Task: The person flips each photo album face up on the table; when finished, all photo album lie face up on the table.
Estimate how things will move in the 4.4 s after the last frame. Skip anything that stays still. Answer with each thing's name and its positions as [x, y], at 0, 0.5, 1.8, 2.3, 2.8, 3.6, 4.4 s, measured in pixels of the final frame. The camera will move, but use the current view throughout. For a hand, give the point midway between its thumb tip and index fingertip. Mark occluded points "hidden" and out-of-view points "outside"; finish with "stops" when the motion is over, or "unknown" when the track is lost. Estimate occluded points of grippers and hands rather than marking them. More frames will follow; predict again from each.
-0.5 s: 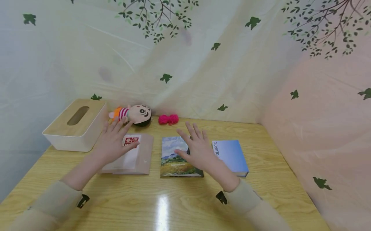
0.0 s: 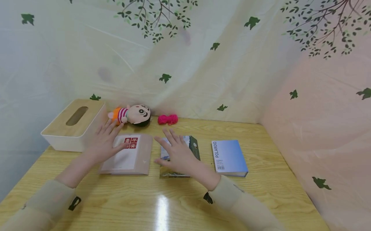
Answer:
pale pink photo album with red characters: [127, 155] [127, 155] [126, 153] [128, 153] [131, 152] [135, 149] [138, 147]
left hand: [126, 134] [126, 136] [129, 140] [131, 137] [135, 133] [137, 127] [135, 125]
right hand: [155, 148] [146, 159] [142, 161] [142, 160] [142, 154] [143, 146] [141, 144]

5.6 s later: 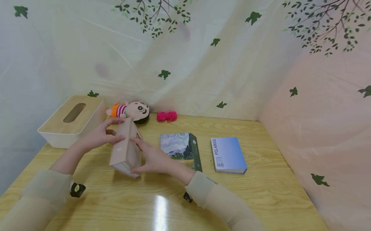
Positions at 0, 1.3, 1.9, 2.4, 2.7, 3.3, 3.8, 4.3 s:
left hand: [124, 129] [117, 135] [117, 138] [121, 141] [121, 141] [117, 144] [118, 146] [130, 138]
right hand: [131, 154] [134, 164] [139, 165] [143, 165] [144, 165] [138, 166] [138, 167] [156, 158]

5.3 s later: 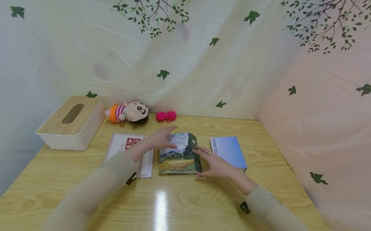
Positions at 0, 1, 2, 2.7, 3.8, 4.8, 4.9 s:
landscape painting photo album: [179, 154] [181, 153] [183, 151] [187, 147] [184, 145] [176, 150] [176, 150]
left hand: [178, 137] [182, 138] [184, 131] [184, 126] [178, 126] [171, 129] [171, 130]
right hand: [195, 163] [196, 159] [195, 154] [195, 149] [187, 148] [183, 160] [183, 161]

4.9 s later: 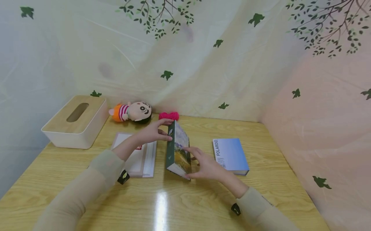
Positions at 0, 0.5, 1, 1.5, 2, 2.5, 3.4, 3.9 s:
left hand: [173, 130] [174, 131] [173, 132] [171, 135] [171, 139] [168, 141] [172, 141] [190, 144]
right hand: [185, 162] [187, 163] [189, 163] [188, 163] [187, 164] [187, 164] [198, 158] [214, 148]

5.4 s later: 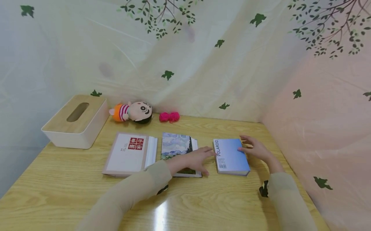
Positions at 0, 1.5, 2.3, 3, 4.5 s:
blue Polaroid photo album: [231, 156] [231, 155] [231, 153] [228, 151] [218, 149]
left hand: [214, 164] [213, 166] [213, 166] [219, 155] [214, 140]
right hand: [240, 142] [238, 141] [237, 137] [234, 135] [223, 139]

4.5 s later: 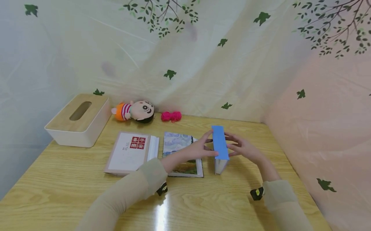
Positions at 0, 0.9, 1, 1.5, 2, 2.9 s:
blue Polaroid photo album: [220, 150] [215, 152] [215, 152] [218, 154] [221, 155] [222, 157]
left hand: [216, 140] [209, 145] [210, 146] [210, 151] [211, 153] [211, 158]
right hand: [226, 139] [221, 147] [221, 148] [225, 150] [227, 152] [228, 153]

